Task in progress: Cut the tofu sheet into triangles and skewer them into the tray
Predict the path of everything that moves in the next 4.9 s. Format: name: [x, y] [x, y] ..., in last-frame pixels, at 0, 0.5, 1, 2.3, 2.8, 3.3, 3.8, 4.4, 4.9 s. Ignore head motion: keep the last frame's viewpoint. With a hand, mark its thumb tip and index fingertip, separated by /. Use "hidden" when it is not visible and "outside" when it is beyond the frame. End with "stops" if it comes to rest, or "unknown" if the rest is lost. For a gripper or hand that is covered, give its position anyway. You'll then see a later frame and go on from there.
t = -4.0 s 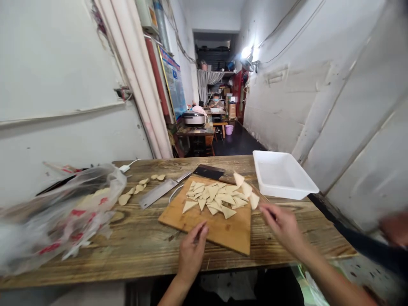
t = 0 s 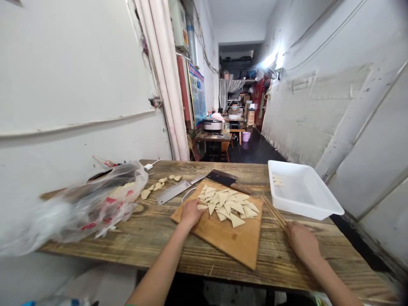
bamboo skewer: hidden [279, 220] [220, 246] [222, 252] [224, 251] [227, 252] [228, 251] [232, 254] [247, 252]
tofu triangle: [202, 207] [202, 210] [203, 219] [213, 220] [216, 219] [220, 224] [222, 228] [230, 237] [249, 250]
left hand: [203, 210]/[201, 205] [201, 213]/[202, 208] [200, 215]/[203, 215] [211, 215]/[213, 214] [214, 212]/[218, 214] [219, 217]/[223, 220] [220, 220]/[226, 223] [227, 228]/[234, 233] [240, 236]/[243, 232]
right hand: [287, 226]/[288, 234] [287, 227]/[285, 228] [231, 276]/[224, 263] [232, 280]/[226, 260] [233, 280]/[225, 260] [235, 284]/[229, 261] [235, 286]/[229, 262] [236, 279]/[231, 263] [251, 267]/[246, 260]

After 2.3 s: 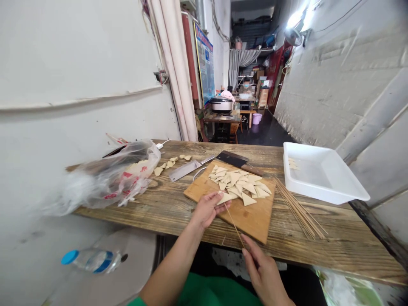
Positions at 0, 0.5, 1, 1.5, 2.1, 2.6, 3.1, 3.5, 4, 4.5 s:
bamboo skewer: [235, 227] [238, 227] [240, 228] [241, 227] [246, 230] [260, 229] [271, 228] [261, 235] [246, 233] [245, 230]
tofu triangle: [226, 198] [229, 197] [234, 202] [237, 206] [245, 214] [262, 228] [272, 230] [262, 238] [248, 240] [248, 238]
tofu triangle: [248, 201] [248, 201] [248, 201] [248, 201] [248, 201] [248, 201] [253, 199] [240, 194] [232, 195] [233, 195]
left hand: [224, 194]/[226, 193] [228, 190]/[231, 193] [234, 196]/[237, 199] [236, 198]/[240, 201] [243, 207]/[249, 211] [254, 215]/[256, 211] [248, 201]/[255, 203] [241, 194]/[241, 196] [228, 193]/[233, 195] [229, 194]/[232, 194]
right hand: [246, 252]/[239, 235] [247, 252]/[239, 234] [248, 256]/[243, 236] [248, 257]/[243, 237] [249, 252]/[244, 237] [264, 243]/[259, 236] [273, 246]/[267, 239] [267, 255]/[260, 246] [253, 255]/[246, 249] [253, 253]/[246, 247]

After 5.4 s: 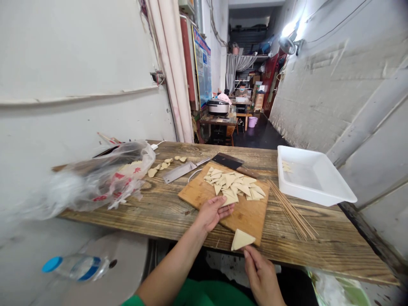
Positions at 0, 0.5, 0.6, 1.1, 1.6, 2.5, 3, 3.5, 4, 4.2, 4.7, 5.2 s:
bamboo skewer: [240, 232] [240, 232] [239, 232] [238, 231] [237, 230] [242, 233] [256, 225] [257, 227] stops
tofu triangle: [242, 240] [242, 239] [241, 239] [240, 239] [239, 239] [243, 236] [257, 231] [258, 233] stops
tofu triangle: [230, 200] [231, 202] [231, 202] [232, 205] [231, 205] [241, 221] [254, 216] [255, 219] stops
left hand: [226, 198]/[227, 199] [227, 200]/[229, 201] [228, 200]/[230, 201] [231, 203]/[232, 205] [228, 201]/[230, 200] [240, 215]/[243, 219] [229, 205]/[229, 195] [236, 199]/[233, 189] [236, 199]/[232, 194] [235, 202]/[232, 196] [236, 199]/[232, 196] [236, 200]/[234, 199]
right hand: [247, 253]/[240, 248] [245, 255]/[239, 247] [245, 254]/[238, 247] [244, 254]/[238, 248] [243, 255]/[237, 246] [245, 252]/[239, 244] [260, 245]/[255, 238] [261, 247]/[255, 240] [260, 247]/[255, 240] [261, 248]/[256, 241] [262, 249]/[258, 243] [263, 249]/[258, 243]

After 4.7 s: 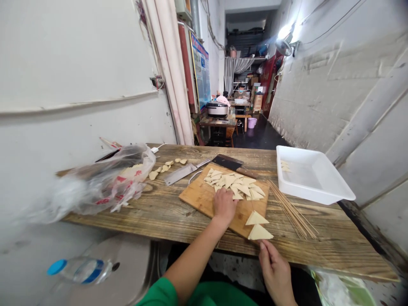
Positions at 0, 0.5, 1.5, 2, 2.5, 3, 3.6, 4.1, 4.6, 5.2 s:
bamboo skewer: [258, 227] [259, 227] [241, 233] [241, 232] [241, 233] [242, 233] [242, 230] [243, 230] [244, 231] [245, 227]
tofu triangle: [259, 234] [260, 234] [243, 241] [244, 239] [244, 241] [244, 242] [245, 238] stops
tofu triangle: [256, 219] [257, 219] [238, 226] [238, 225] [238, 226] [239, 226] [240, 223] [241, 224] [241, 224] [244, 220]
tofu triangle: [237, 196] [235, 197] [230, 198] [232, 199] [231, 199] [232, 200] [236, 202] [236, 203] [239, 207] [242, 207]
left hand: [236, 200]/[232, 197] [236, 201]/[234, 199] [226, 200]/[224, 199] [229, 200]/[226, 199] [228, 199]/[227, 199] [229, 200]/[227, 199] [233, 202]/[231, 202] [235, 197]/[235, 199] [238, 202]/[238, 203] [242, 201]/[242, 203]
right hand: [262, 248]/[258, 242] [262, 248]/[258, 242] [247, 255]/[240, 248] [247, 254]/[241, 247] [247, 256]/[241, 249] [248, 255]/[241, 249] [248, 251]/[243, 245] [249, 255]/[243, 246] [249, 256]/[243, 247] [251, 252]/[244, 244]

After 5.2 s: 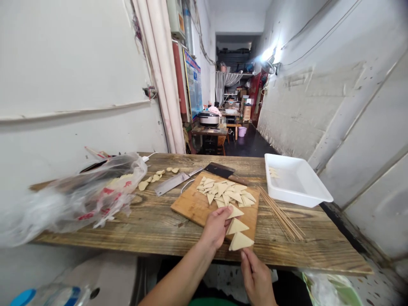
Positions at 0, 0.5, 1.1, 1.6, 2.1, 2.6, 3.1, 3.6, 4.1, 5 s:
bamboo skewer: [238, 233] [253, 225] [290, 182] [286, 173] [284, 175] [285, 178] stops
tofu triangle: [240, 242] [256, 234] [291, 184] [287, 179] stops
tofu triangle: [237, 226] [252, 220] [287, 178] [285, 172] stops
tofu triangle: [235, 212] [248, 207] [283, 173] stops
left hand: [235, 206]/[235, 209] [223, 206]/[223, 203] [213, 213]/[210, 207] [213, 216]/[209, 209] [214, 218]/[210, 211] [215, 216]/[213, 209] [229, 212]/[221, 201] [229, 211]/[230, 203] [223, 209]/[218, 200] [216, 204]/[214, 200]
right hand: [244, 257]/[238, 249] [260, 248]/[253, 241] [296, 193]/[294, 196] [286, 175]/[290, 173] [284, 179]/[287, 178] [287, 192]/[289, 194] [286, 215]/[287, 221] [281, 215]/[286, 217] [281, 214]/[285, 214] [279, 212]/[284, 212]

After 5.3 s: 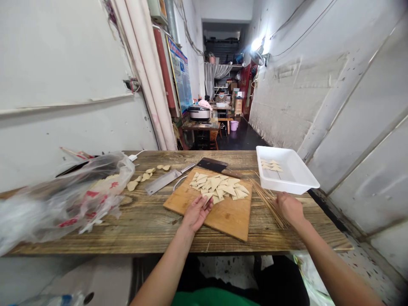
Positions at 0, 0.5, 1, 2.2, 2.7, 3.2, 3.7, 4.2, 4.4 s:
bamboo skewer: [265, 191] [231, 217] [219, 223] [223, 221] stops
right hand: [277, 200]/[279, 202] [239, 240]/[234, 227] [235, 244]/[227, 228] [232, 240]/[227, 226] stops

